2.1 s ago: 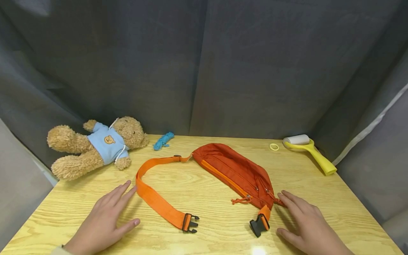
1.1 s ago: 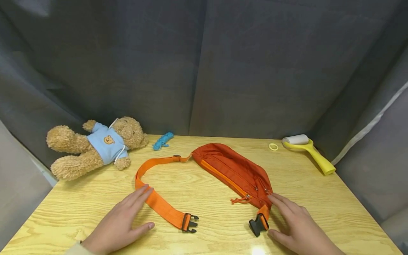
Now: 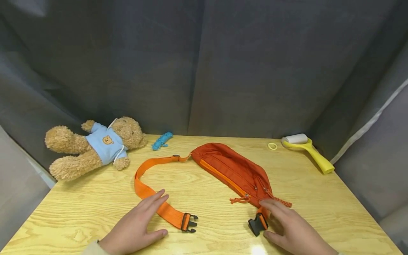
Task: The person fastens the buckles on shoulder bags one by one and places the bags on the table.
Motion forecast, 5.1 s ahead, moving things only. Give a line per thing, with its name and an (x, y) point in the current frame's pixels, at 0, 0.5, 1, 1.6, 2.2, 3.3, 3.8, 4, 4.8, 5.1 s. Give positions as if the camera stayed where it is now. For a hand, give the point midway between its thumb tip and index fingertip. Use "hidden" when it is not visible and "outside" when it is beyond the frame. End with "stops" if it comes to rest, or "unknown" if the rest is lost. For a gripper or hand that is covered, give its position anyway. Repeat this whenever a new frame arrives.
orange shoulder bag: (233, 170) (233, 170) (234, 170) (232, 171) (232, 171) (229, 170) (228, 169) stops
left hand: (177, 209) (184, 217) (193, 218) (198, 217) (200, 218) (200, 215) (200, 214) (201, 214) stops
right hand: (264, 215) (260, 220) (259, 220) (255, 220) (249, 220) (239, 214) (233, 212) (231, 213) (227, 213) (227, 214)

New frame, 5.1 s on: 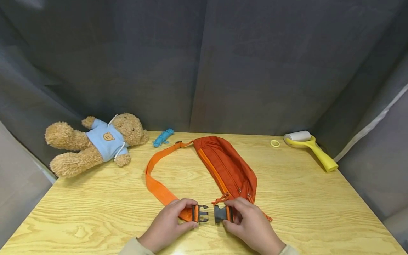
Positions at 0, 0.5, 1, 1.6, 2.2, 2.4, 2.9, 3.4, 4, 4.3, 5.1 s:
left hand: (205, 211) (206, 211) (208, 211) (208, 211) (210, 212) (210, 213) (210, 215) (209, 216) stops
right hand: (228, 211) (226, 211) (226, 212) (224, 212) (224, 212) (223, 212) (222, 215) stops

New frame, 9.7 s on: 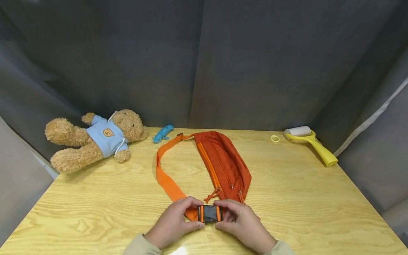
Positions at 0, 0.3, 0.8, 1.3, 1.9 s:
left hand: (211, 212) (211, 213) (208, 213) (206, 208) (201, 203)
right hand: (219, 212) (219, 212) (222, 212) (230, 205) (236, 200)

